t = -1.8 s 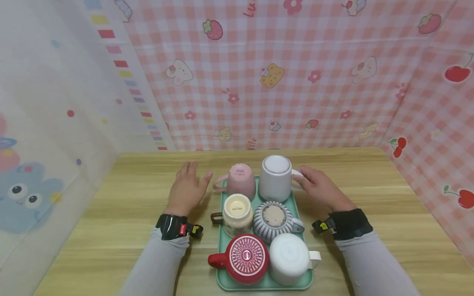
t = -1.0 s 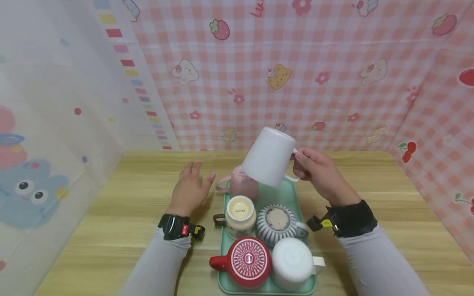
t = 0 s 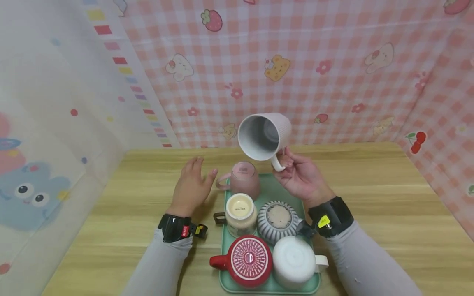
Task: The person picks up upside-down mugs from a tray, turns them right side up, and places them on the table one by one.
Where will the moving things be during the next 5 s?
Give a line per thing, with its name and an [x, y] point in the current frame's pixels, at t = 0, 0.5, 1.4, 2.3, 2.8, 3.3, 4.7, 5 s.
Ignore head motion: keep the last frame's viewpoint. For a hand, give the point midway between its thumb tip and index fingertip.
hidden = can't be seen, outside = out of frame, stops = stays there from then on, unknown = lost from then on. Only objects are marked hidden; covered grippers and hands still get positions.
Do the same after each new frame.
tall white mug: [264, 136] [259, 138] [261, 133] [257, 137] [222, 129] [200, 141] [197, 146] [197, 146]
left hand: [210, 163] [249, 174] [261, 165] [244, 156] [216, 147] [200, 152] [196, 158] [190, 153]
right hand: [283, 149] [276, 150] [258, 166] [263, 173] [290, 160] [298, 165] [299, 170] [299, 170]

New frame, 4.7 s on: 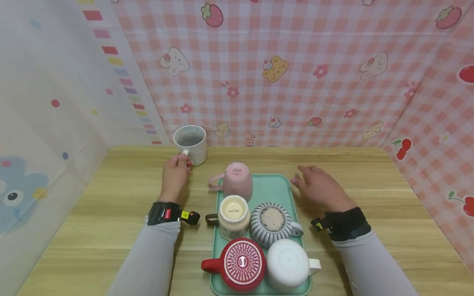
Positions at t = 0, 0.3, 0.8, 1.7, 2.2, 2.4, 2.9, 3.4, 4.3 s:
pink mug: [238, 181] [238, 181] [238, 181] [238, 181] [241, 182] [241, 182] [245, 178] [250, 158] [252, 138]
left hand: [189, 157] [182, 152] [206, 156] [224, 179] [227, 182] [227, 182] [228, 176] [228, 163] [235, 153]

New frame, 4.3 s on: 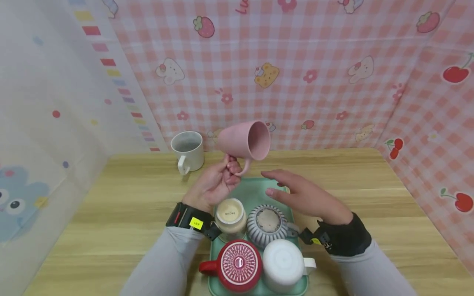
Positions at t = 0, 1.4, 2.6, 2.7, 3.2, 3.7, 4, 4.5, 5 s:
pink mug: [244, 141] [267, 142] [246, 139] [242, 138] [226, 144] [219, 148] stops
left hand: [229, 156] [260, 168] [214, 174] [210, 178] [207, 189] stops
right hand: [262, 180] [270, 167] [247, 159] [242, 157] [223, 157] [215, 161] [213, 161] [213, 161] [224, 161]

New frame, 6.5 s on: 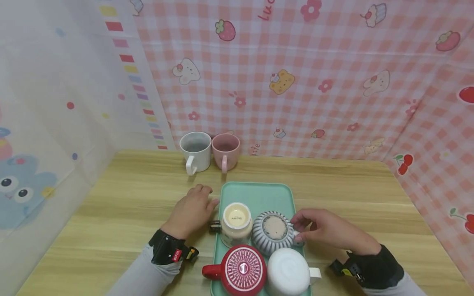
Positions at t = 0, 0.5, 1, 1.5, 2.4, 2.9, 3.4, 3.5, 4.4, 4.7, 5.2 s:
gray and white striped mug: [273, 232] [273, 232] [273, 232] [273, 229] [278, 206] [279, 189] [278, 174] [273, 167] [262, 159] stops
left hand: [215, 194] [215, 195] [215, 195] [216, 195] [216, 195] [216, 194] [224, 185] [237, 185] [255, 185] [255, 181] [254, 180]
right hand: [288, 227] [290, 232] [291, 236] [290, 230] [292, 211] [291, 205] [287, 192] [282, 187] [256, 187] [254, 188] [254, 190]

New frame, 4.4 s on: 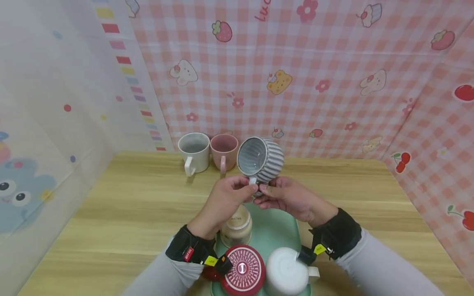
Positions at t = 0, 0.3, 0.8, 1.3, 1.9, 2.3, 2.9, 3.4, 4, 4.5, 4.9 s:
gray and white striped mug: [261, 160] [260, 159] [261, 161] [252, 149] [258, 149] [256, 153] [254, 159] stops
left hand: [254, 185] [253, 181] [253, 181] [248, 162] [255, 157] [255, 157] [251, 165] [250, 172] [249, 172] [237, 171] [226, 182]
right hand: [254, 187] [252, 188] [253, 191] [278, 191] [298, 205] stops

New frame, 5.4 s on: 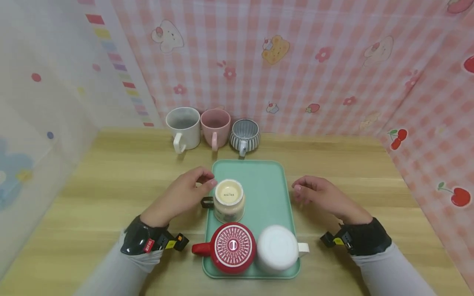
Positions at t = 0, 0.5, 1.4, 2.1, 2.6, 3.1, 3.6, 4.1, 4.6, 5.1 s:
cream bear-print mug: [229, 201] [229, 201] [232, 199] [234, 196] [234, 182] [234, 151] [255, 137] [260, 139] stops
left hand: [216, 179] [214, 192] [217, 200] [221, 195] [217, 186] [221, 166] [246, 155] [258, 161] [259, 162] [259, 170]
right hand: [290, 188] [290, 187] [289, 188] [288, 189] [287, 189] [281, 185] [256, 170] [261, 164] [260, 166] [266, 163]

